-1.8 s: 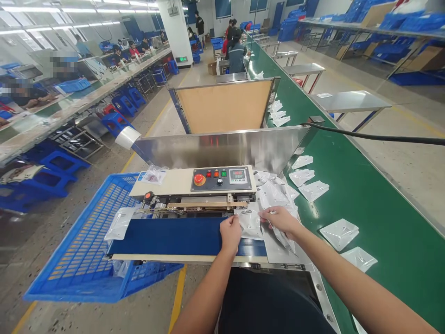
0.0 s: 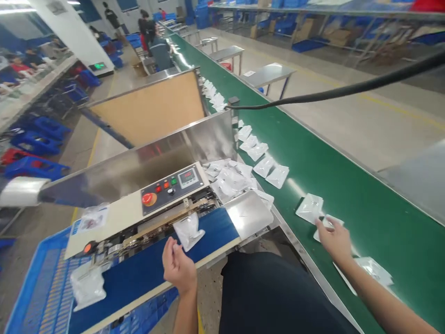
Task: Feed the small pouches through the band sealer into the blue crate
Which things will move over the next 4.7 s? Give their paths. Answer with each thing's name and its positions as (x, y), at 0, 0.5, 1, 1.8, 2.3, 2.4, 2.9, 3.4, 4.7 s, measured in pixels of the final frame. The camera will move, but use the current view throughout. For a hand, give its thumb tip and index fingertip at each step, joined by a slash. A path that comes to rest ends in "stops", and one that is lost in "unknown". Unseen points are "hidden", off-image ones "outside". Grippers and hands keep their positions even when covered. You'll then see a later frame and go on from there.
bunch of white pouches: (330, 228) (341, 248) (316, 238) (264, 216) (256, 231) (253, 222) (250, 226) (248, 218) hidden
small white pouch: hidden hidden hidden (216, 214) (225, 224) (223, 218) (194, 234) (156, 255) (156, 255)
small white pouch: hidden hidden hidden hidden hidden hidden hidden (220, 223) (171, 248)
left hand: (178, 241)/(174, 235) (226, 218)/(227, 214) (213, 243)/(215, 238) (211, 210)/(218, 221) (221, 215)/(225, 227) (218, 210)/(221, 221) (186, 231)/(191, 237) (222, 220)/(229, 214) (217, 225)/(223, 225)
right hand: (312, 218)/(317, 220) (351, 234)/(359, 241) unknown

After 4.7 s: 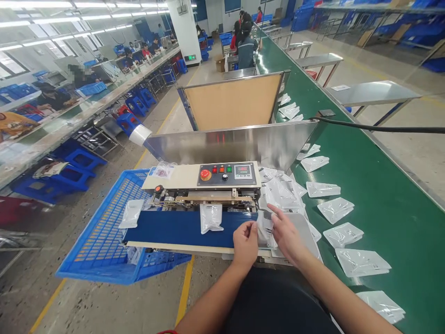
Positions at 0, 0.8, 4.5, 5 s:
small white pouch: (266, 230) (252, 217) hidden hidden
left hand: (259, 222)/(261, 226) (244, 206)/(245, 211) (258, 226)/(260, 223) (259, 207)/(258, 222)
right hand: (268, 214)/(263, 207) (258, 206)/(262, 211) unknown

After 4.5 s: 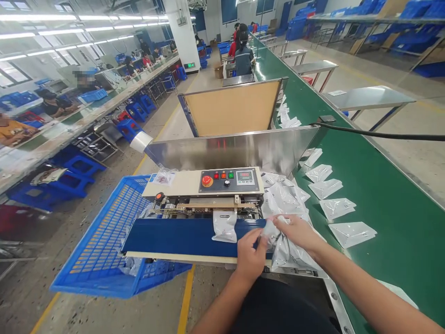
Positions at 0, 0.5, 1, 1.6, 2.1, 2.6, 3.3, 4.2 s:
small white pouch: (270, 232) (273, 228) (234, 225) (234, 225) (234, 225) (234, 225) hidden hidden
bunch of white pouches: hidden (306, 250) (286, 245) (311, 253) hidden hidden hidden hidden
small white pouch: hidden hidden hidden (282, 235) (216, 229) (216, 229) (216, 229) hidden
small white pouch: hidden hidden hidden hidden hidden (275, 237) (231, 220) (231, 220)
left hand: (262, 235)/(265, 231) (262, 215)/(261, 230) (242, 229)/(241, 223) (265, 221)/(265, 235) (245, 233)/(242, 227) (267, 224)/(269, 233) (223, 220)/(218, 218) (333, 279)/(320, 269)

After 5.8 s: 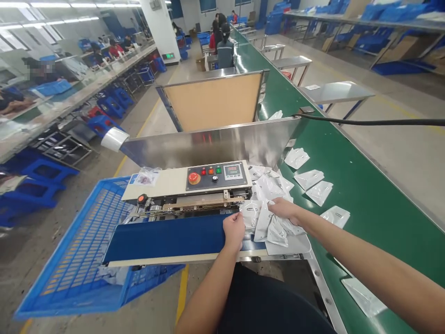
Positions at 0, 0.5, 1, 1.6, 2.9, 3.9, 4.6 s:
bunch of white pouches: (278, 230) (277, 241) (284, 232) (282, 240) (273, 236) hidden hidden
small white pouch: (249, 215) (216, 222) (216, 222) (216, 222) hidden hidden hidden
small white pouch: hidden (259, 225) (257, 217) (212, 222) (212, 222) hidden hidden
small white pouch: hidden hidden hidden (262, 231) (222, 218) stops
left hand: (244, 209)/(246, 215) (255, 229)/(257, 227) (249, 208)/(247, 225) (258, 225)/(258, 220) (241, 228)/(240, 223) (241, 210)/(244, 217) (247, 212)/(252, 226)
right hand: (260, 206)/(266, 207) (259, 208)/(260, 215) (261, 209)/(269, 212) (262, 210)/(260, 210) (254, 208)/(255, 206) (258, 208)/(258, 214) (267, 210)/(268, 215)

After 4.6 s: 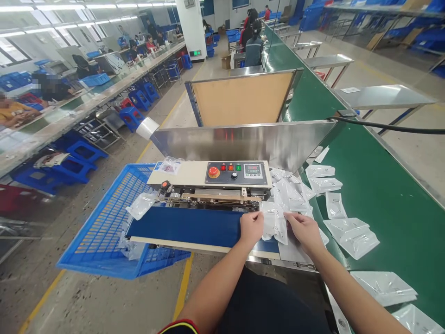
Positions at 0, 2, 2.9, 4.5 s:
bunch of white pouches: hidden outside outside (290, 242)
left hand: (262, 211)/(265, 226) (322, 263)/(309, 255) (347, 289)/(345, 277) (276, 230)/(273, 221)
right hand: (284, 213)/(284, 219) outside (434, 332)/(417, 330) (275, 208)/(271, 211)

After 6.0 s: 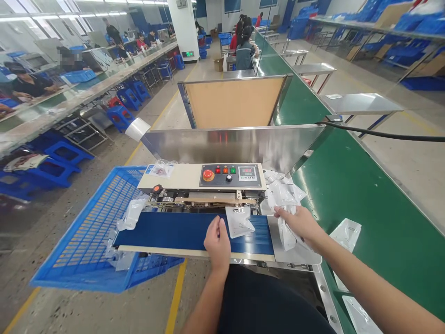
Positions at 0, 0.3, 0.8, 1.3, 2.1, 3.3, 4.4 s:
bunch of white pouches: (291, 232) (297, 243) (309, 247) (290, 238) hidden hidden hidden
small white pouch: hidden (275, 224) (276, 227) (239, 221) (239, 221) hidden hidden
left hand: (227, 218)/(225, 216) (284, 231)/(277, 215) (266, 213)/(267, 227) (227, 221)/(226, 217) (267, 218)/(268, 228) (352, 269)/(336, 261) outside
right hand: (274, 206)/(276, 216) (272, 207)/(274, 217) (278, 214)/(290, 224) (271, 202)/(271, 210) (283, 220)/(281, 227) outside outside

